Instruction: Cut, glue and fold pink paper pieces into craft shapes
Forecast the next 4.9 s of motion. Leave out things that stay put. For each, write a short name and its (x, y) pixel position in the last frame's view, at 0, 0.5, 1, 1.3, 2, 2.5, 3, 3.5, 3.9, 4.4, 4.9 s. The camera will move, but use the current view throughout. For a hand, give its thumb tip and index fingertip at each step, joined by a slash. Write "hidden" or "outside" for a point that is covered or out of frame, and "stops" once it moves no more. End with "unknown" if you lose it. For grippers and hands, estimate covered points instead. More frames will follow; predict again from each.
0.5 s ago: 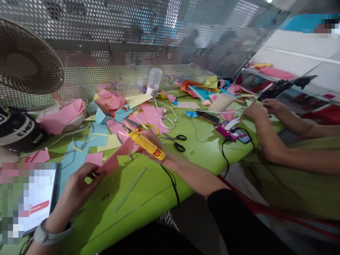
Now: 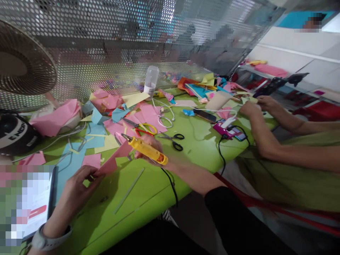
yellow glue gun: hidden (145, 151) (143, 152) (143, 153) (141, 153) (142, 153) (144, 138) (145, 122) (153, 122) (153, 105) (165, 101)

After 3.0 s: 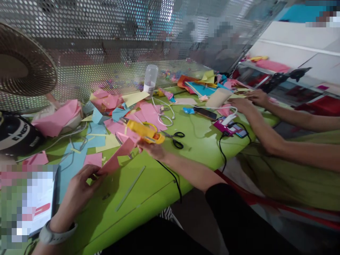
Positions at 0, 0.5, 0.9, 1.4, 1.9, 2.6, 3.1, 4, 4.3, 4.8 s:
yellow glue gun: (143, 137) (145, 121) (152, 121) (152, 104) (163, 99) (170, 104) (185, 114) (185, 128) (185, 133) (185, 133)
left hand: (104, 175)/(102, 174) (105, 174)/(103, 174) (104, 174)/(102, 174) (103, 175)/(101, 173) (105, 175)/(103, 174) (106, 174)/(104, 173) (107, 176)/(105, 172) (109, 179)/(106, 176) (109, 182)/(108, 179) (94, 172)/(104, 171)

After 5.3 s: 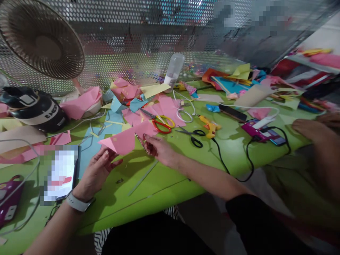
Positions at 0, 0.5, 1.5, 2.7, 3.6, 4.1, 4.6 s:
cut pink paper piece: (127, 139) (108, 137) (103, 137) (105, 138) (90, 140) (132, 103) (138, 103)
dark metal tweezers: (139, 139) (139, 139) (144, 140) (142, 125) stops
left hand: (111, 152)/(115, 148) (101, 145)/(98, 144) (104, 147)/(99, 147) (102, 145)/(95, 148) (99, 147)/(94, 148) (107, 149)/(108, 143) (110, 150)/(109, 143)
right hand: (144, 136)/(144, 143) (165, 114)/(164, 116) (149, 145)/(152, 144) (179, 130)/(178, 130) (138, 126)/(138, 125) (154, 100)/(157, 98) unknown

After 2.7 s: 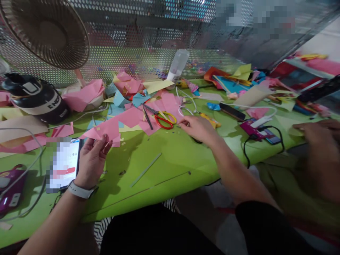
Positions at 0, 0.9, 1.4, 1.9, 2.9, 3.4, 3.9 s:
cut pink paper piece: (115, 125) (115, 125) (150, 95) (155, 98) (163, 103) stops
folded light blue paper: (119, 98) (119, 98) (119, 98) (119, 98) (117, 95) (117, 86) (125, 80)
left hand: (107, 136)/(100, 139) (104, 138)/(98, 138) (112, 140)/(112, 135) (114, 141)/(113, 135) (117, 144)/(117, 139) stops
right hand: (181, 125)/(180, 125) (141, 120)/(141, 119) (159, 93)/(161, 92) unknown

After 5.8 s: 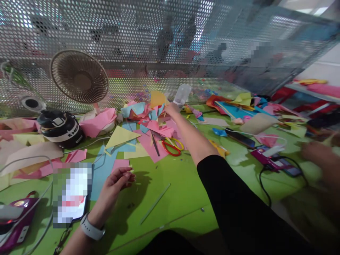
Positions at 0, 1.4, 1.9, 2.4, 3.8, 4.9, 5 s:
large pink paper sheet: hidden (153, 170) (168, 188) (174, 198) (155, 183) (153, 179) (153, 178)
yellow paper square: (158, 99) (168, 101) stops
left hand: (131, 173)/(131, 170) (139, 215)/(162, 207) (140, 220)/(165, 214) (140, 231)/(159, 218) (166, 221)/(164, 195) (166, 224)/(164, 191) (166, 224)/(165, 193)
right hand: (163, 109)/(165, 109) (211, 193)/(182, 193) unknown

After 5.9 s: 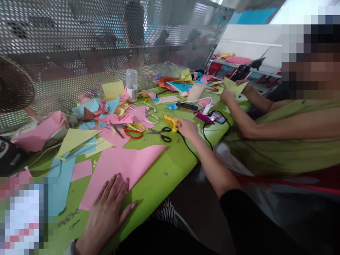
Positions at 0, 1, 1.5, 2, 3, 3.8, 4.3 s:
right hand: (181, 123)/(179, 119) (137, 196)/(131, 171) (136, 194)/(132, 170) (177, 128)/(176, 124) (133, 198)/(127, 173) (137, 181)/(134, 163) (175, 126)/(178, 128)

